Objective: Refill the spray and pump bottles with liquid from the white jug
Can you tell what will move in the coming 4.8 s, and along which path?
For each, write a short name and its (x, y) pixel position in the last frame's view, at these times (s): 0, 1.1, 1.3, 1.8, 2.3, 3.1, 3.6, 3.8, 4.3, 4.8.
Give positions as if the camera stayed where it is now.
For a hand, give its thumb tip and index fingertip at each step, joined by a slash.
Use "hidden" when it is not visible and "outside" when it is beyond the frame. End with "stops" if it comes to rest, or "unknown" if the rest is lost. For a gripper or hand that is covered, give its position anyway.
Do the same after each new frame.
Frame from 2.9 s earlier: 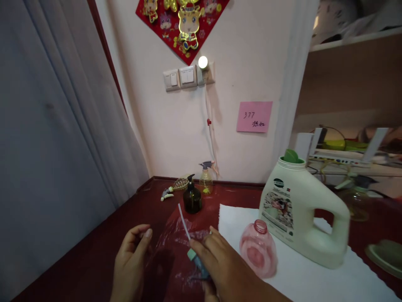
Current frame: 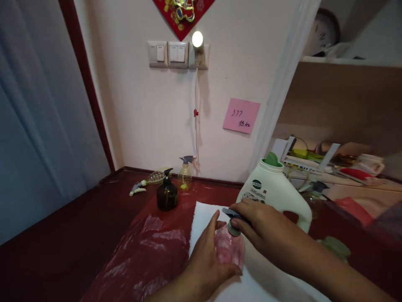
grey and green spray head with tube: (236, 220) (247, 223) (246, 227) (244, 233) (229, 215) (234, 214) (239, 227) (235, 224) (235, 217) (244, 222)
left hand: (240, 276)/(218, 212) (233, 262)/(230, 227) (232, 261)/(230, 226) (233, 266)/(221, 222) (231, 268)/(218, 226) (229, 262)/(232, 228) (231, 263)/(230, 227) (230, 262)/(229, 227) (231, 262)/(233, 231) (229, 261)/(238, 233)
right hand: (235, 219)/(230, 219) (245, 210)/(225, 204) (253, 219)/(225, 219) (242, 228)/(238, 232) (233, 227)/(216, 187) (234, 204)/(224, 190) (239, 220)/(230, 223) (236, 220)/(232, 221) (234, 218)/(229, 213) (255, 211)/(228, 216)

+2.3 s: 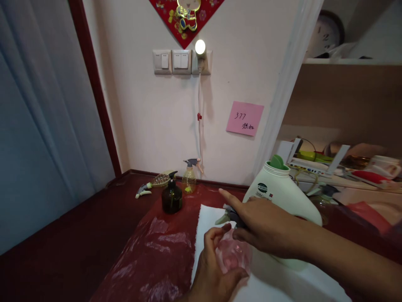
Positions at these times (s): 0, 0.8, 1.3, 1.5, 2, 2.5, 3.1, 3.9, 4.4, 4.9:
grey and green spray head with tube: (234, 219) (239, 217) (244, 231) (240, 228) (240, 220) (249, 226) (239, 216) (243, 222) (250, 224) (240, 222)
left hand: (237, 274)/(223, 230) (234, 267)/(237, 232) (237, 268)/(235, 231) (235, 267)/(234, 231) (237, 268)/(238, 235) (234, 266)/(243, 238) (234, 264)/(244, 236) (238, 266)/(230, 226) (239, 267)/(235, 231) (238, 265)/(241, 233)
right hand: (238, 231)/(220, 190) (239, 207)/(229, 193) (244, 224)/(235, 226) (241, 224)/(237, 225) (239, 222)/(234, 217) (261, 214)/(233, 220) (237, 208)/(230, 202) (240, 218)/(235, 213) (252, 207)/(238, 208) (245, 225)/(240, 225)

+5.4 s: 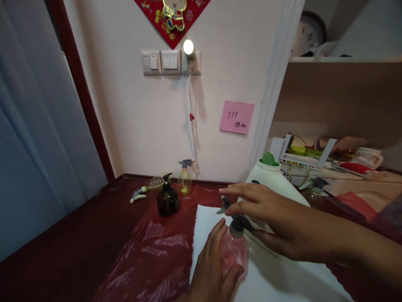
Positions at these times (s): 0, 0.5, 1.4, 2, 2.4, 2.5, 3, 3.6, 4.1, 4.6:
grey and green spray head with tube: (237, 221) (235, 220) (237, 229) (231, 218) (231, 217) (233, 219) (232, 219) (234, 222) (234, 222) (242, 223)
left hand: (235, 265)/(224, 228) (236, 267)/(227, 231) (234, 267)/(233, 234) (235, 265)/(226, 229) (227, 264)/(229, 230) (226, 263)/(227, 229) (229, 264)/(224, 226) stops
right hand: (257, 223)/(226, 214) (245, 224)/(221, 211) (240, 222)/(237, 231) (229, 231)/(236, 223) (230, 229)/(237, 224) (239, 233)/(237, 225) (236, 233)/(239, 225) (243, 233)/(239, 227) (244, 233)/(240, 228) (232, 202)/(235, 200)

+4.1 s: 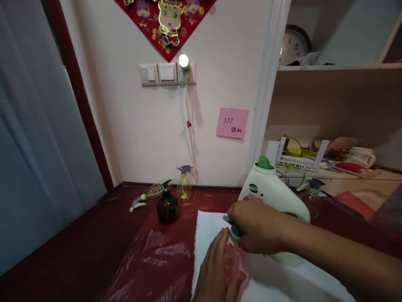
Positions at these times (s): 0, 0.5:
right hand: (244, 238)/(240, 233) (230, 207)/(234, 205)

